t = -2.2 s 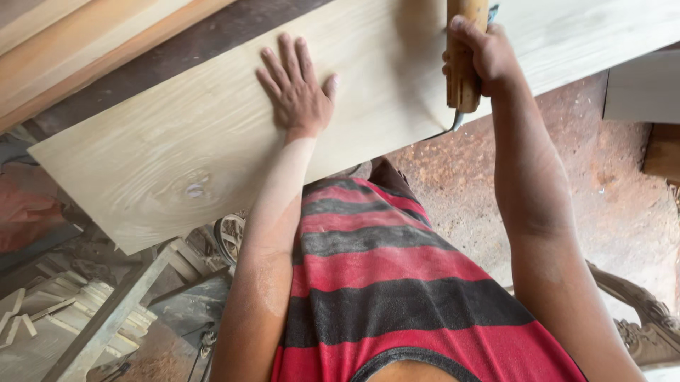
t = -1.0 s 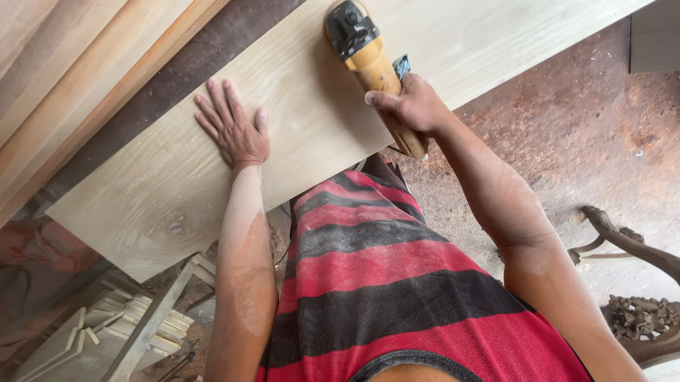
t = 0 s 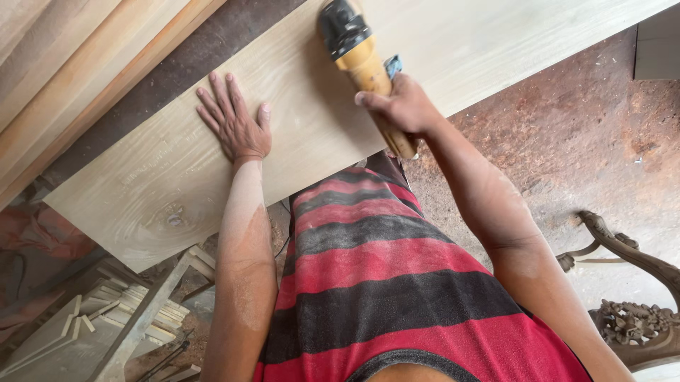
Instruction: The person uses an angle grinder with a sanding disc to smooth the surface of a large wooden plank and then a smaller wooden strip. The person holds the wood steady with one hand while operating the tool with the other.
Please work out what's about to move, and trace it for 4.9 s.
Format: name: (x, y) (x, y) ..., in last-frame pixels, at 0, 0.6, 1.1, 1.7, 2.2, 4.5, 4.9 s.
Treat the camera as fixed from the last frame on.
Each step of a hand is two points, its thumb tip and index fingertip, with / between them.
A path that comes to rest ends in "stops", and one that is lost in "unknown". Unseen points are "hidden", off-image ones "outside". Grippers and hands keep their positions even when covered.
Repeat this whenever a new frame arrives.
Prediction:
yellow angle grinder with sanding disc: (365, 70) (536, 50) (392, 115) (553, 90) (405, 143) (203, 221) (154, 254)
left hand: (266, 103)/(225, 75) (266, 102)/(225, 73) (264, 101)/(225, 72) (263, 100)/(224, 72) (262, 98)/(225, 72) (142, 248)/(156, 236) (198, 268)/(204, 259)
right hand: (368, 94)/(378, 96) (541, 8)/(530, 20) (392, 140)/(404, 134) (551, 67)/(541, 67) (406, 169)/(419, 163) (211, 241)/(222, 222) (165, 269)/(174, 252)

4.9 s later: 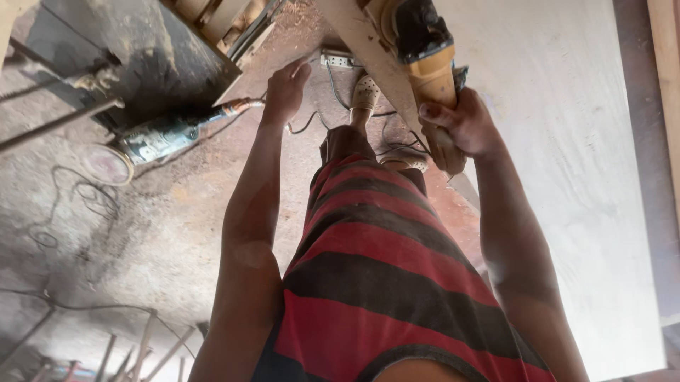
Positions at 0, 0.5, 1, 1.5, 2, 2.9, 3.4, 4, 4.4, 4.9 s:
yellow angle grinder with sanding disc: (431, 74) (493, 25) (501, 33) (510, 8) (528, 62) (536, 12) (556, 33) (568, 130) (592, 174) outside
left hand: (309, 64)/(308, 57) (346, 41)/(341, 14) (424, 55)/outside (453, 34)/outside (463, 23)/outside (455, 6)/outside (453, 5)/outside outside outside (455, 1)/outside
right hand: (424, 110)/(427, 102) (475, 46)/(469, 42) (485, 52)/(478, 57) (499, 17)/(486, 26) (511, 82)/(503, 79) (523, 22)/(507, 31) (545, 29)/(526, 55) (556, 134)/(543, 141) (578, 175)/(561, 165) outside/(505, 12)

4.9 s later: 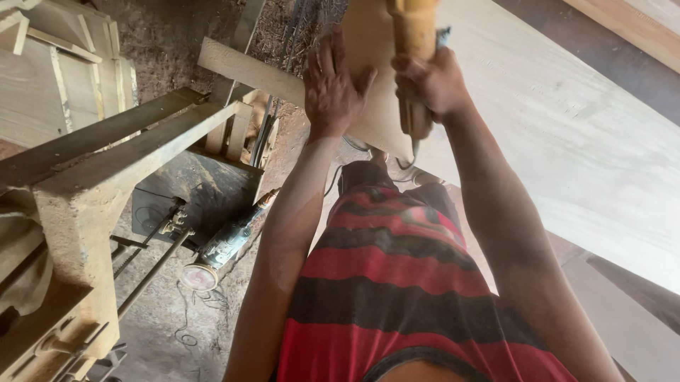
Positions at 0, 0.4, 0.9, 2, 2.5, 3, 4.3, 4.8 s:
yellow angle grinder with sanding disc: (414, 42) (446, 49) (582, 131) (487, 118) (561, 160) (533, 186) (600, 163) outside
left hand: (373, 69)/(332, 30) (372, 70)/(330, 29) (368, 64)/(327, 25) (393, 81)/(367, 34) (400, 66)/(366, 18) unknown
right hand: (401, 63)/(403, 69) (431, 59)/(430, 71) (567, 139)/(555, 135) (473, 134)/(469, 147) (550, 168)/(542, 171) (519, 198)/(513, 192) (596, 168)/(583, 174) outside

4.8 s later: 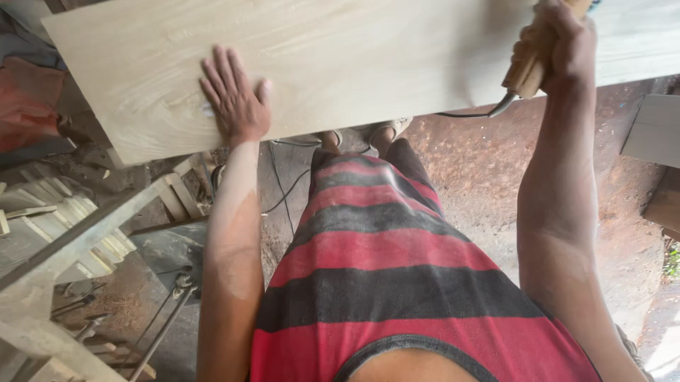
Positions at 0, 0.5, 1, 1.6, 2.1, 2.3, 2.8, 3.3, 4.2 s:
yellow angle grinder with sanding disc: (540, 37) (576, 103) (580, 182) (524, 279) (590, 305) (620, 339) (628, 324) outside outside
left hand: (269, 80)/(231, 51) (513, 206)/(542, 198) (390, 143)/(417, 109) (352, 104)/(372, 76) unknown
right hand: (543, 18)/(538, 20) (550, 136)/(536, 106) (567, 197)/(549, 170) (533, 285)/(523, 261) (598, 310)/(586, 291) (629, 345)/(622, 324) (641, 329)/(633, 311) outside outside

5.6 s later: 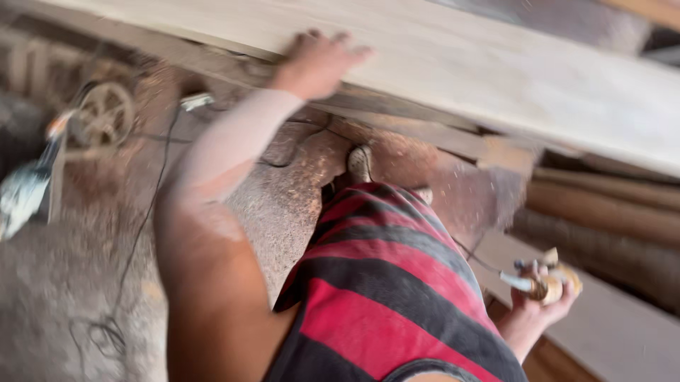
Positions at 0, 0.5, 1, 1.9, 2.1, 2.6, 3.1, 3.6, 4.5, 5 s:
yellow angle grinder with sanding disc: (550, 282) (575, 291) (614, 276) outside outside outside outside (661, 242) outside outside
large pale wooden plank: (436, 58) (415, 31) outside (479, 86) (397, 43) (417, 72) (383, 59) (357, 53) (441, 82) (443, 85)
right hand: (574, 282)/(553, 265) (595, 299)/(577, 279) (634, 278)/(613, 259) outside outside outside outside (620, 282)/(619, 256) (658, 298)/(660, 270) outside

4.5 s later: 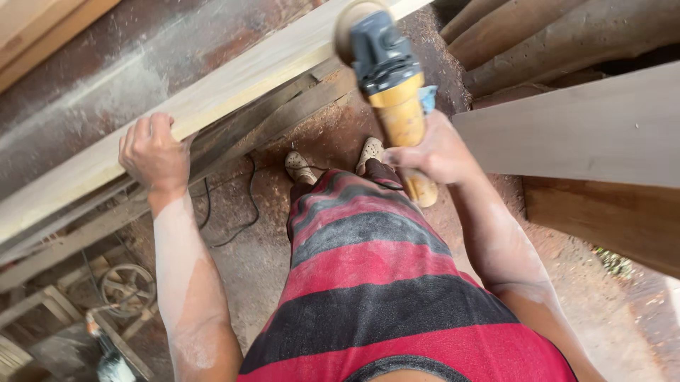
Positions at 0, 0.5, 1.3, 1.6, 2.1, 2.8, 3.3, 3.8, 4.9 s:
yellow angle grinder with sanding disc: (395, 98) (557, 51) (565, 32) (566, 35) (488, 43) (537, 52) (261, 154) (129, 205) (230, 169)
large pale wooden plank: (202, 104) (214, 101) (217, 98) (209, 101) (238, 77) (189, 97) (95, 151) (7, 201) (78, 168)
left hand: (170, 123)/(168, 126) (160, 117)/(167, 123) (154, 120)/(165, 122) (169, 116)/(163, 127) (171, 113)/(158, 121) (198, 110)/(161, 109) unknown
right hand: (391, 154)/(390, 120) (533, 71)/(530, 41) (542, 56)/(537, 37) (545, 65)/(538, 40) (469, 101)/(471, 83) (519, 85)/(511, 56) (266, 207)/(263, 168) (150, 250)/(155, 228) (232, 213)/(242, 191)

